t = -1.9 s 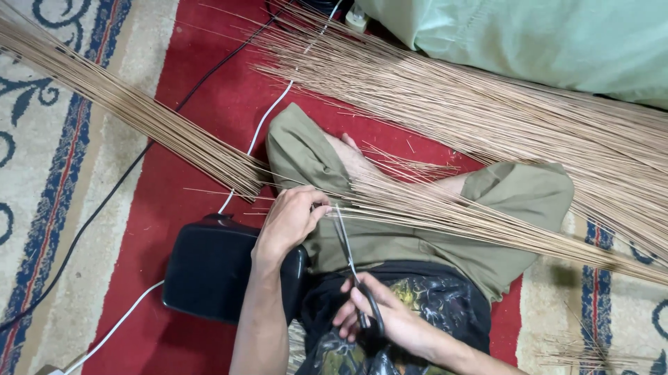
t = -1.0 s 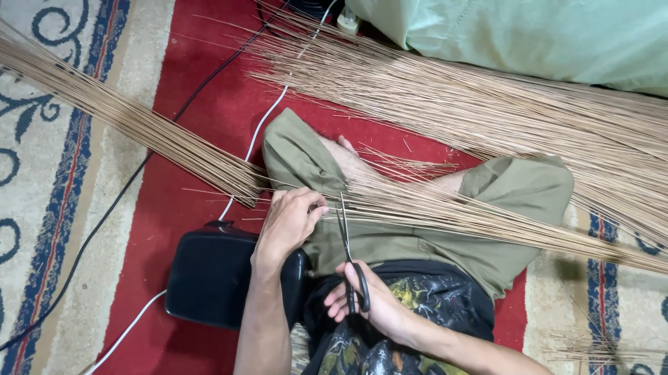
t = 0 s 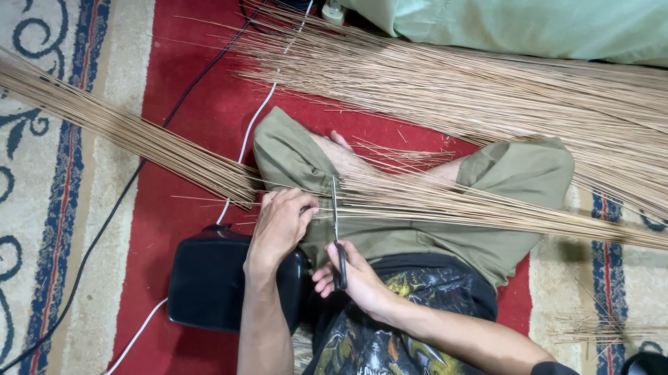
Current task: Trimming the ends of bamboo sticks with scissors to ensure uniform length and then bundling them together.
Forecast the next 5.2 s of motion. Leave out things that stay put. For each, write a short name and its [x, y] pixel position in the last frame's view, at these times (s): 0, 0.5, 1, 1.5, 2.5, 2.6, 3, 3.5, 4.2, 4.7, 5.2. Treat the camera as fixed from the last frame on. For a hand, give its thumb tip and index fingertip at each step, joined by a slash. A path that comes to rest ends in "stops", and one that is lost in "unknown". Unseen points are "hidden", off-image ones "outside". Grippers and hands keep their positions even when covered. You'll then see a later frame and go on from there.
black-handled scissors: [337, 245] [338, 244] [337, 245] [336, 243] [399, 218] [420, 214] [483, 202] [461, 156] [474, 150] [436, 205] [360, 285]
small bundle of thin bamboo sticks: [480, 210] [481, 208] [480, 208] [480, 208] [523, 227] [523, 227] [523, 227] [523, 227] [523, 227] [523, 227] [483, 210]
left hand: [315, 211]/[316, 209] [314, 211]/[316, 208] [313, 210]/[315, 205] [309, 209]/[311, 206] [369, 237]/[374, 236] [368, 236]/[374, 234] [384, 220]/[389, 219] [384, 169]/[386, 172] [400, 157]/[399, 149] [323, 233]/[320, 218] [316, 215]/[316, 213]
right hand: [333, 245]/[324, 252] [332, 247]/[324, 249] [330, 249]/[324, 250] [328, 254]/[326, 254] [392, 239]/[396, 221] [410, 236]/[416, 217] [470, 225]/[477, 202] [466, 181]/[465, 154] [471, 173]/[474, 149] [426, 218]/[418, 196] [365, 288]/[349, 298]

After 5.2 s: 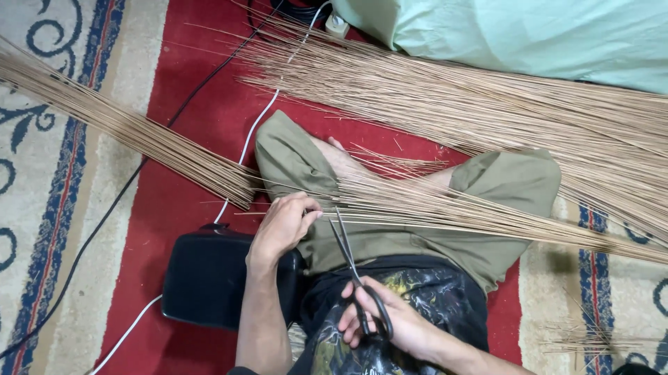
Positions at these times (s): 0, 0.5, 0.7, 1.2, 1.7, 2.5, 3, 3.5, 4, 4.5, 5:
black-handled scissors: [358, 283] [339, 272] [336, 260] [331, 246] [331, 244] [332, 244] [330, 252] [369, 219] [397, 226] [468, 206] [443, 169]
small bundle of thin bamboo sticks: [480, 216] [477, 213] [476, 212] [476, 211] [479, 210] [480, 208] [483, 209] [522, 224] stops
left hand: [317, 214]/[317, 212] [316, 209]/[316, 208] [317, 210]/[316, 208] [317, 209]/[316, 209] [317, 209]/[318, 208] [319, 207]/[321, 205] [311, 203]/[314, 200] [326, 213]/[337, 214] [368, 244]/[372, 244] [404, 218]/[402, 219] [393, 179]/[398, 178]
right hand: [363, 286]/[347, 296] [334, 273]/[326, 282] [330, 262]/[323, 271] [325, 251]/[318, 255] [324, 249]/[319, 249] [321, 251]/[321, 252] [317, 264]/[321, 261] [353, 240]/[361, 224] [385, 251]/[394, 228] [455, 230]/[465, 205] [447, 189]/[447, 165]

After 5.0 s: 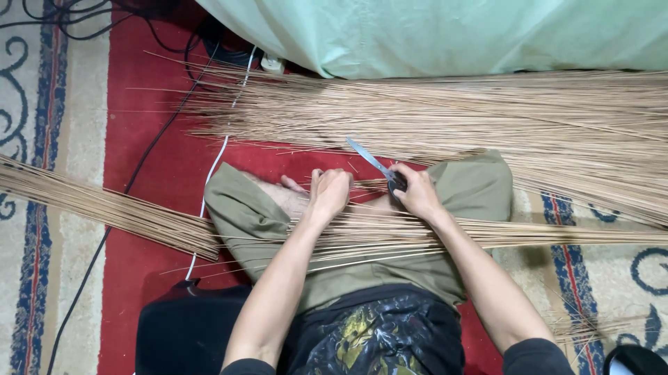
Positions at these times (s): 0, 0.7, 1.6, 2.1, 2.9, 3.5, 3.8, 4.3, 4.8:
black-handled scissors: [387, 174] [379, 169] [287, 319] [284, 305] [269, 287] [271, 282] stops
small bundle of thin bamboo sticks: [475, 233] [475, 233] [405, 224] [409, 223] stops
left hand: [343, 193]/[348, 190] [276, 192]/[281, 186] [247, 250]/[246, 219] [252, 248]/[250, 234] [249, 251]/[251, 244] stops
right hand: [396, 194]/[390, 170] [364, 184]/[373, 159] [280, 322]/[279, 326] [278, 309]/[275, 314] [260, 291]/[261, 292] [262, 288]/[262, 288] [263, 289]/[263, 287] [263, 291]/[265, 287] [261, 293]/[263, 293]

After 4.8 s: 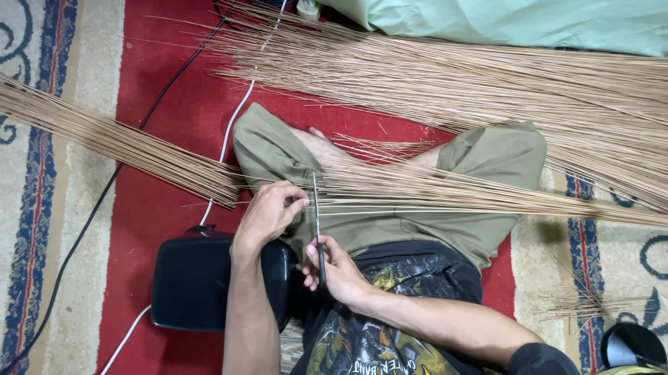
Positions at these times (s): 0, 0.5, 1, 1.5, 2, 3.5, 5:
black-handled scissors: [318, 239] [319, 237] [320, 231] [363, 209] [448, 179] [421, 166] [314, 230]
small bundle of thin bamboo sticks: [470, 195] [471, 197] [492, 203] [492, 203] [492, 203] [492, 203] [447, 190]
left hand: [303, 203]/[303, 199] [303, 203]/[305, 199] [284, 206]/[291, 204] [342, 229]/[353, 210] [392, 199]/[399, 200] [305, 187]/[303, 178] [301, 187]/[304, 183]
right hand: [309, 247]/[307, 249] [309, 247]/[309, 247] [309, 250]/[313, 238] [353, 228]/[359, 209] [440, 199]/[448, 179] [408, 180]/[408, 161] [308, 229]/[302, 236]

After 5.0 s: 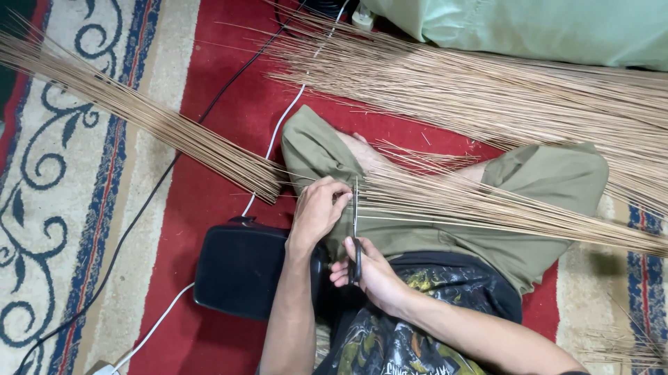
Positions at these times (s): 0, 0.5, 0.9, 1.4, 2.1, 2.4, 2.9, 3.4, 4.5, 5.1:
black-handled scissors: [355, 240] [355, 234] [354, 231] [356, 231] [364, 243] [438, 213] [479, 209] [469, 167] [424, 177] [364, 229]
small bundle of thin bamboo sticks: [496, 210] [492, 213] [495, 211] [498, 211] [528, 228] [528, 228] [528, 228] [528, 228] [528, 228] [502, 220]
left hand: [345, 196]/[348, 193] [347, 196]/[351, 197] [347, 196]/[350, 197] [348, 197]/[351, 197] [346, 193]/[351, 192] [398, 219]/[402, 215] [465, 229]/[472, 229] [454, 188]/[453, 185] [353, 196]/[353, 189] [341, 197]/[340, 195]
right hand: [349, 238]/[342, 244] [348, 230]/[344, 235] [348, 229]/[344, 233] [348, 233]/[344, 236] [352, 256]/[355, 246] [411, 231]/[426, 209] [459, 228]/[470, 206] [472, 192]/[475, 166] [406, 202]/[413, 174] [354, 240]/[358, 227]

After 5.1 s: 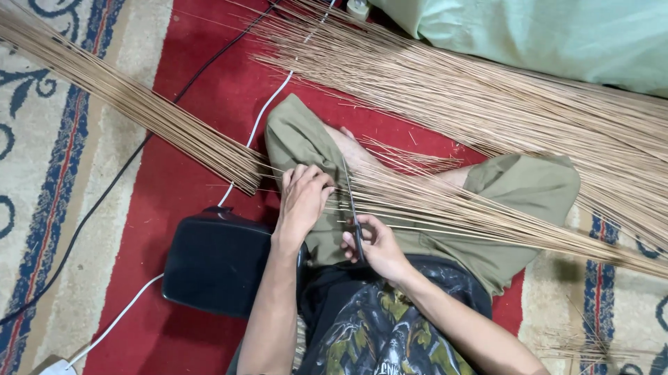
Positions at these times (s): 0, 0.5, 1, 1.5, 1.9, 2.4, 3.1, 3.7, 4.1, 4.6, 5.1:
black-handled scissors: [355, 222] [354, 223] [351, 243] [350, 239] [345, 229] [341, 221] [341, 221] [340, 222] [340, 224] [342, 224] [345, 217]
right hand: [345, 233]/[349, 220] [342, 234]/[346, 221] [342, 258]/[341, 252] [342, 249]/[339, 247] [334, 229]/[332, 230] [330, 218]/[328, 222] [333, 218]/[329, 222] [330, 224]/[330, 228] [330, 227]/[330, 231] [330, 228]/[331, 232] [336, 212]/[333, 220]

